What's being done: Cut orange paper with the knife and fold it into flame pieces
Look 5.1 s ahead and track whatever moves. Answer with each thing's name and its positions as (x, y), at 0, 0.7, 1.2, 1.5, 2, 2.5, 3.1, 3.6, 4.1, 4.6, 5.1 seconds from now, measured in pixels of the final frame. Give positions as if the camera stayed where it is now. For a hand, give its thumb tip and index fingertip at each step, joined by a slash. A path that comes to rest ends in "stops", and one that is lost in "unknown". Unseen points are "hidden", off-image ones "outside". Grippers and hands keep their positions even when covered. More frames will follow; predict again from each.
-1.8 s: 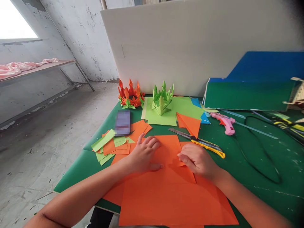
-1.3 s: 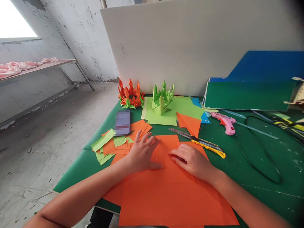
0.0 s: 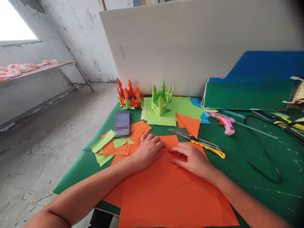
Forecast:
small orange paper sheet: (170, 155) (169, 154) (170, 145) (175, 144) (171, 158) (165, 156) (166, 150) stops
left hand: (164, 149)/(164, 150) (154, 138)/(155, 144) (154, 138)/(152, 140) (159, 139)/(159, 141) (162, 146)/(165, 146) (161, 145)/(167, 144) (159, 151)/(166, 154) (161, 154)/(167, 153) (154, 154)/(166, 154) (160, 155)/(166, 155) (161, 152)/(169, 156)
right hand: (173, 159)/(170, 154) (177, 151)/(180, 157) unknown

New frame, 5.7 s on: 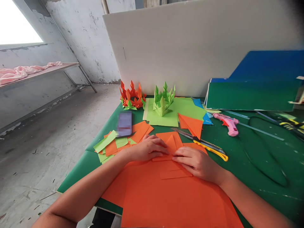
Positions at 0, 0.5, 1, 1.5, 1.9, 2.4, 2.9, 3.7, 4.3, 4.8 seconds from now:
left hand: (164, 154)/(170, 156) (162, 155)/(171, 157) (163, 155)/(171, 157) (163, 156)/(171, 157) (163, 156)/(171, 157) (163, 157)/(171, 157) (164, 157)/(168, 160) (163, 157)/(171, 157) (165, 163)/(168, 150) (164, 162)/(163, 152)
right hand: (180, 161)/(171, 161) (180, 162)/(170, 160) (184, 158)/(174, 157) (184, 159)/(175, 159) (183, 159)/(175, 160) (182, 163)/(174, 162) (169, 168)/(158, 162) (183, 157)/(190, 167) (193, 141)/(201, 143) (193, 144)/(195, 139)

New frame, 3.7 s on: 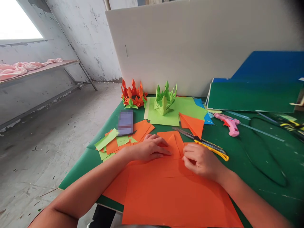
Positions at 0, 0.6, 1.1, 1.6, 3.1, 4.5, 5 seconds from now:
yellow utility knife: (202, 142) (199, 140) (196, 140) (191, 145) (196, 157) (179, 161) (198, 141)
left hand: (164, 156)/(172, 156) (166, 162)/(170, 149) (165, 160)/(164, 150) (165, 161)/(163, 152) (161, 149)/(172, 150) (161, 148)/(172, 151) (165, 157)/(171, 150)
right hand: (184, 156)/(190, 165) (194, 141)/(202, 143) (194, 143)/(196, 139) (193, 147)/(185, 142) (191, 155)/(180, 156) (179, 161)/(169, 161) (196, 141)/(188, 136)

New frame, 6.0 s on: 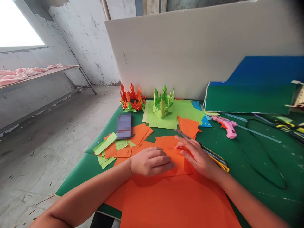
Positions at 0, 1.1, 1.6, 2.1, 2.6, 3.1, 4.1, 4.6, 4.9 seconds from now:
small orange paper sheet: (178, 158) (195, 131) stops
small orange paper sheet: (168, 144) (171, 156) (174, 154) (173, 155) (173, 155) (170, 155) stops
left hand: (171, 166)/(174, 167) (164, 153)/(164, 146) (164, 153)/(165, 148) (166, 155)/(161, 150) (165, 160)/(167, 157) (161, 155)/(165, 157) (160, 154)/(167, 154) stops
right hand: (182, 151)/(175, 139) (178, 153)/(174, 141) (181, 149)/(180, 131) (183, 148)/(179, 132) (183, 148)/(172, 143) (177, 159)/(167, 157) stops

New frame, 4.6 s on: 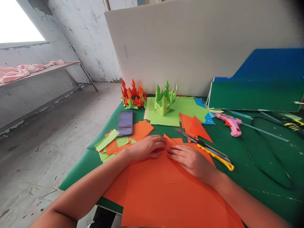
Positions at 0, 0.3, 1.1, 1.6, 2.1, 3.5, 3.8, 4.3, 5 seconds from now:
left hand: (162, 152)/(169, 151) (161, 152)/(169, 151) (160, 153)/(168, 144) (159, 152)/(167, 146) (167, 152)/(165, 148) (167, 163)/(168, 142) (168, 162)/(169, 142) (168, 163)/(169, 143) (169, 157)/(168, 143)
right hand: (179, 158)/(166, 156) (179, 158)/(166, 156) (179, 158)/(166, 156) (178, 158)/(166, 156) (178, 158)/(166, 156) (174, 155)/(166, 151) (175, 155)/(165, 151) stops

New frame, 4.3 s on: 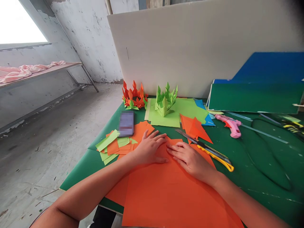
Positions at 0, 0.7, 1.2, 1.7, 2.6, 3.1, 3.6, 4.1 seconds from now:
small orange paper sheet: (169, 154) (169, 153) (171, 153) (175, 154) (173, 154) (173, 153) (173, 155) (178, 153)
left hand: (168, 163)/(169, 143) (169, 157)/(168, 143) (170, 155)/(170, 142) (170, 156)/(168, 144) (168, 155)/(169, 148) (168, 154)/(171, 148) (169, 146)/(171, 148) (152, 128)/(154, 130)
right hand: (176, 156)/(165, 151) (174, 157)/(165, 151) (172, 156)/(170, 145) (189, 149)/(193, 159) (179, 151)/(176, 144) (179, 147)/(176, 143) (180, 150)/(179, 153) (182, 148)/(182, 150)

